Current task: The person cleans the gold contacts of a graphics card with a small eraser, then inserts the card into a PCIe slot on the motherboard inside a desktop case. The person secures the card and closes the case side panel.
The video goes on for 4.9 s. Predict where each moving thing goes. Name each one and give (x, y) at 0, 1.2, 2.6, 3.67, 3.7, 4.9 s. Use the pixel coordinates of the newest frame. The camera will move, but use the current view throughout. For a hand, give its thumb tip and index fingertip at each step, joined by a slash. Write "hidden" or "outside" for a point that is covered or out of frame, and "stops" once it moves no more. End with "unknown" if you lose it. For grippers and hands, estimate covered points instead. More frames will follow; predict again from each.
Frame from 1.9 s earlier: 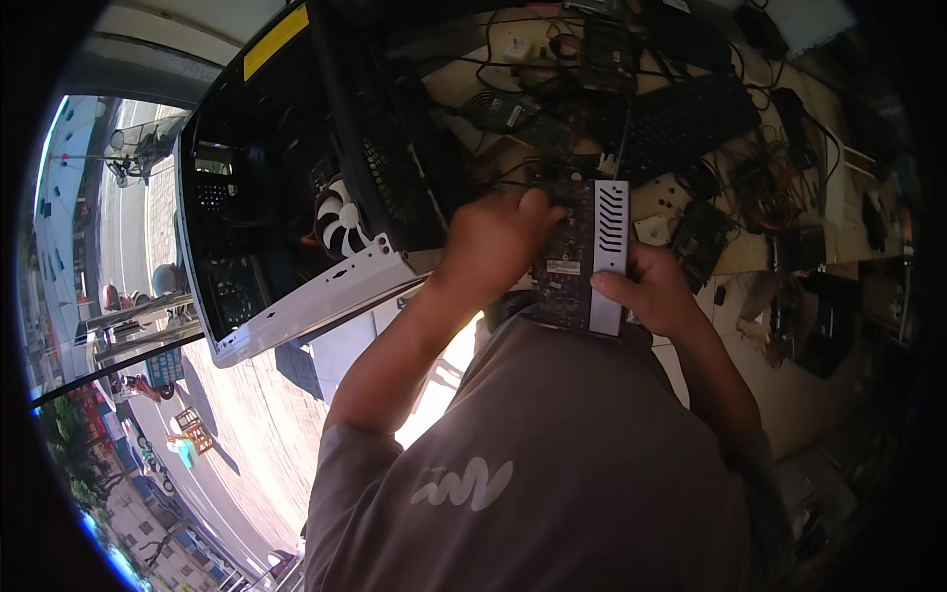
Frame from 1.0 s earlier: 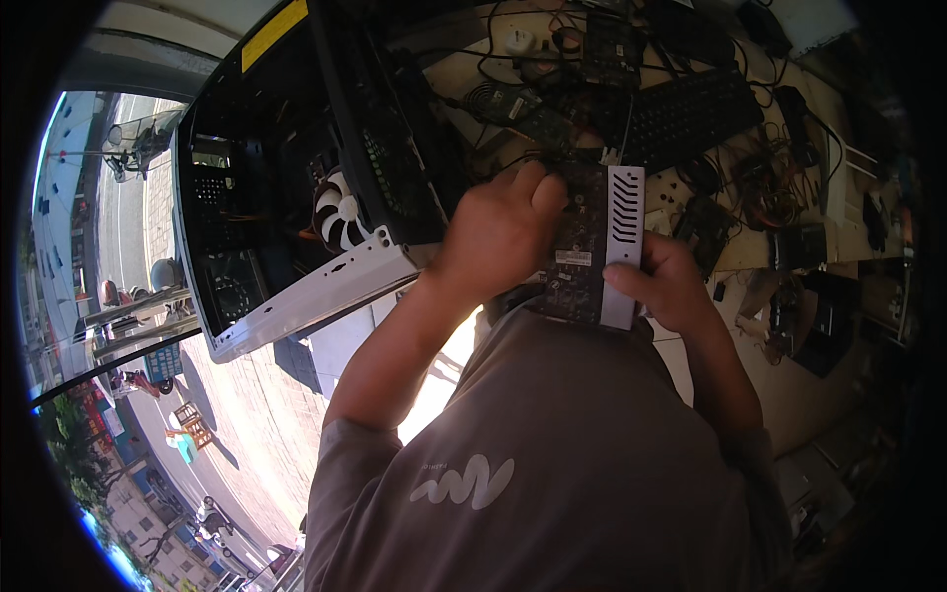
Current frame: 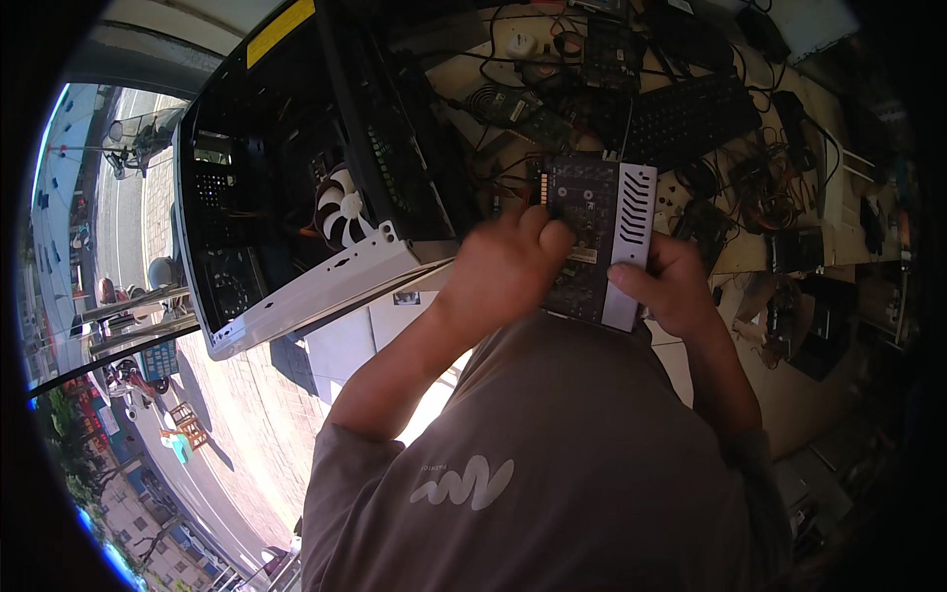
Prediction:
left hand: (551, 246)/(550, 238) (556, 246)/(558, 235) (555, 236)/(555, 229) (564, 256)/(575, 230) (561, 257)/(576, 231) (567, 258)/(550, 258)
right hand: (615, 273)/(607, 254) (616, 277)/(603, 244) (607, 271)/(595, 245) (601, 270)/(591, 246) (598, 273)/(589, 251) (586, 277)/(585, 269)

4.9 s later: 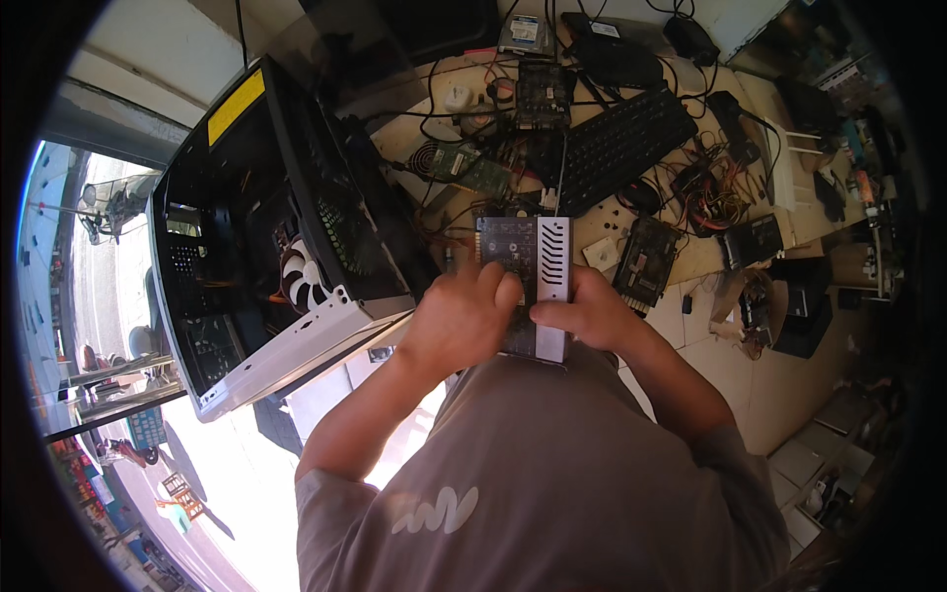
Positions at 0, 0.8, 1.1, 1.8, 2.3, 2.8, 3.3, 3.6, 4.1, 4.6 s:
graphics card with silver shroud: (525, 284) (582, 265) (571, 264) (579, 269) (566, 268) (487, 283) (479, 298) (478, 299) (485, 296) (480, 308)
left hand: (513, 297)/(496, 299) (457, 328)/(455, 316) (477, 300)/(476, 292) (477, 304)/(479, 276) (482, 321)/(479, 300) (441, 262)/(507, 237) (395, 276)/(508, 254) (411, 283)/(508, 257) (409, 266)/(504, 249) (448, 321)/(513, 275)
right hand: (533, 311)/(532, 304) (594, 281)/(582, 265) (584, 288)/(570, 267) (591, 283)/(577, 262) (575, 287)/(562, 267) (499, 343)/(505, 269) (523, 316)/(503, 208) (517, 315)/(489, 217) (521, 307)/(491, 211) (524, 323)/(494, 228)

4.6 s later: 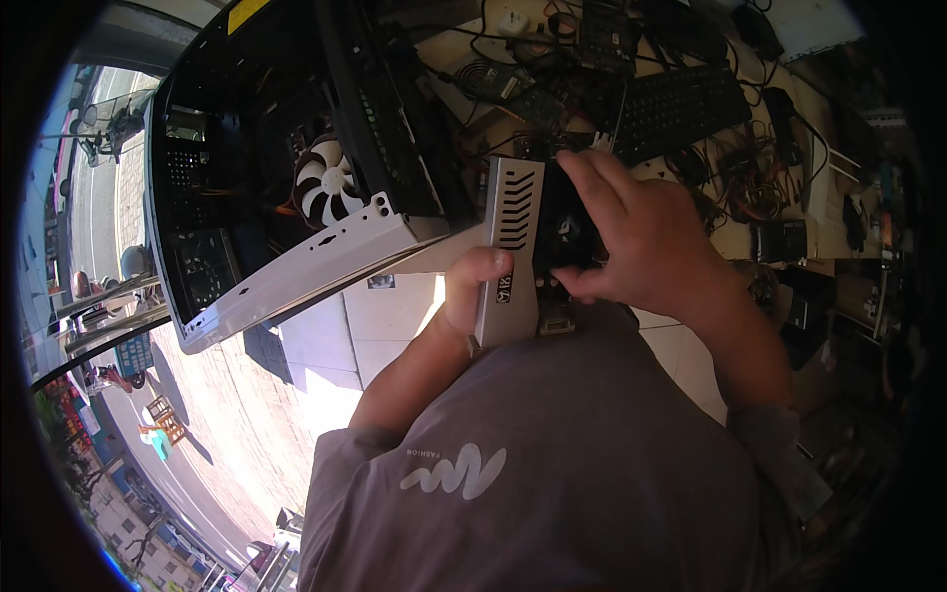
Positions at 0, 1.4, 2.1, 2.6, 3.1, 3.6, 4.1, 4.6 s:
graphics card with silver shroud: (536, 246) (537, 242) (622, 249) (625, 246) (630, 239) (620, 234) (603, 276) (604, 269)
left hand: (504, 256)/(574, 215) (498, 233)/(568, 200) (583, 275)/(570, 184) (549, 253)/(566, 191) (543, 234)/(570, 192) (554, 242)/(552, 207) (519, 223)/(585, 226) (534, 290)/(588, 228)
right hand: (575, 270)/(567, 158) (565, 263)/(594, 139) (689, 216)/(650, 194) (693, 189)/(648, 182) (702, 179)/(655, 170) (677, 212)/(648, 192) (659, 265)/(638, 221) (656, 287)/(636, 224)

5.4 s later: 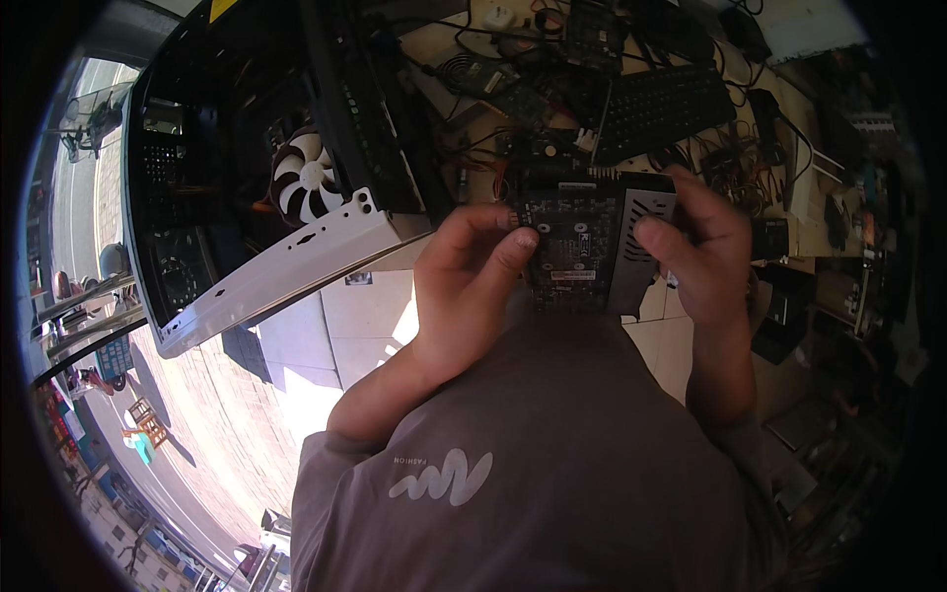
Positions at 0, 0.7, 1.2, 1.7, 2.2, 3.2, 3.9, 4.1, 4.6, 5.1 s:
graphics card with silver shroud: (589, 244) (579, 252) (581, 248) (592, 245) (614, 301) (613, 338) (611, 325) (612, 323) (604, 315) (606, 303)
left hand: (522, 239)/(518, 222) (506, 221)/(513, 208) (510, 228)/(518, 215) (512, 302)/(509, 279) (510, 358)/(526, 349) (511, 372)/(514, 365) (518, 385)/(518, 393) (516, 377)/(521, 385) (507, 376)/(513, 382) (507, 367)/(509, 377)
right hand: (639, 229)/(635, 199) (623, 216)/(618, 193) (626, 212)/(624, 196) (653, 226)/(644, 190) (661, 302)/(672, 229) (663, 375)/(683, 290) (706, 366)/(713, 294) (720, 348)/(723, 269) (712, 332)/(721, 239) (724, 321)/(715, 239)

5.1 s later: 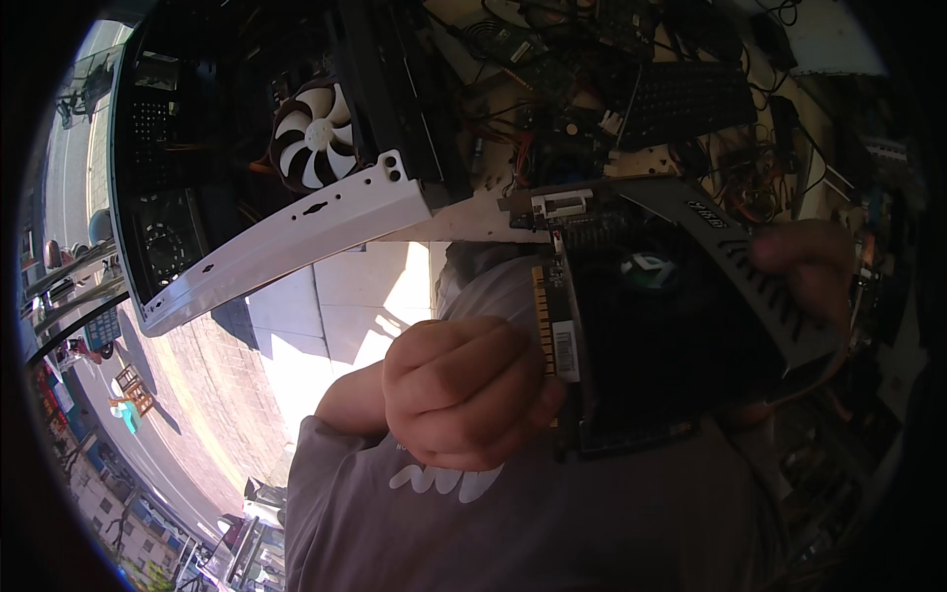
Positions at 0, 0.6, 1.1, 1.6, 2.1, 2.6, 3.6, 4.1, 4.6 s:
graphics card with silver shroud: (669, 311) (680, 312) (689, 325) (680, 323) (635, 223) (604, 244) (578, 267) (582, 262) (563, 253)
left hand: (543, 366)/(550, 381) (542, 362)/(552, 382) (547, 380)/(559, 397) (539, 370)/(558, 382) (534, 248)/(523, 216) (508, 212)/(513, 192) (466, 222)/(496, 203) (566, 288)/(525, 197) (504, 272)/(506, 200)
right hand: (783, 344)/(786, 260) (794, 344)/(808, 254) (803, 323)/(817, 229) (776, 322)/(801, 217) (723, 208)/(712, 135) (695, 184)/(660, 144) (649, 251)/(650, 183) (648, 229)/(636, 174) (620, 255)/(601, 204)

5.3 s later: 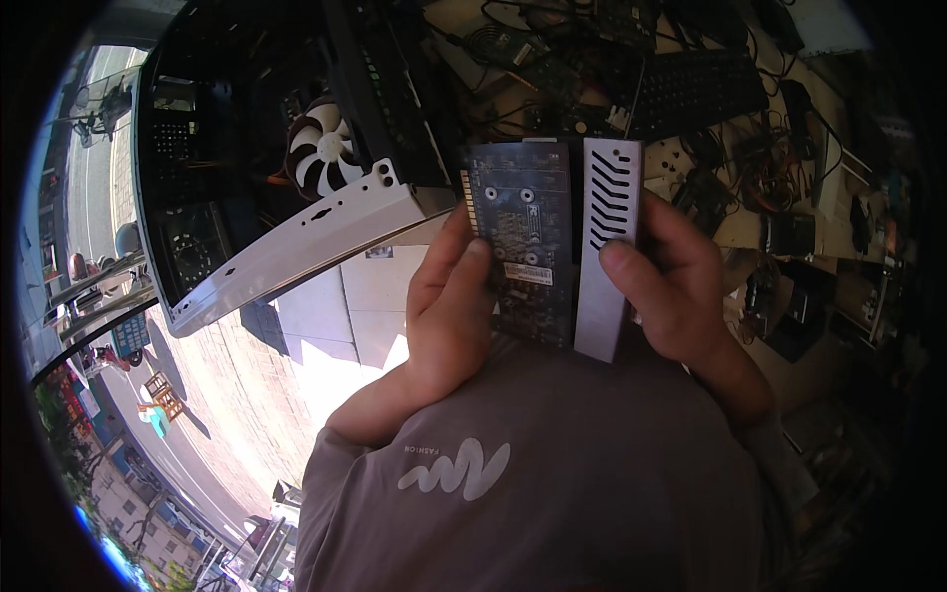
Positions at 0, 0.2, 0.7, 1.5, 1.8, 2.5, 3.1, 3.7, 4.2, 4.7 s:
graphics card with silver shroud: (552, 244) (556, 245) (567, 250) (582, 274) (580, 306) (613, 313) (633, 266) (637, 271) stops
left hand: (478, 248)/(490, 191) (481, 255)/(480, 192) (489, 255)/(480, 204) (575, 361)/(517, 171) (570, 383)/(521, 182) (578, 360)/(531, 172) (573, 355)/(527, 137) (576, 365)/(544, 152) (583, 362)/(522, 142) (586, 367)/(526, 143)
right hand: (609, 254)/(592, 194) (614, 264)/(595, 192) (614, 283)/(604, 213) (597, 404)/(599, 233) (593, 425)/(590, 225) (617, 442)/(610, 230) (634, 421)/(625, 173) (636, 443)/(620, 182) (639, 465)/(615, 171) (639, 453)/(615, 178)

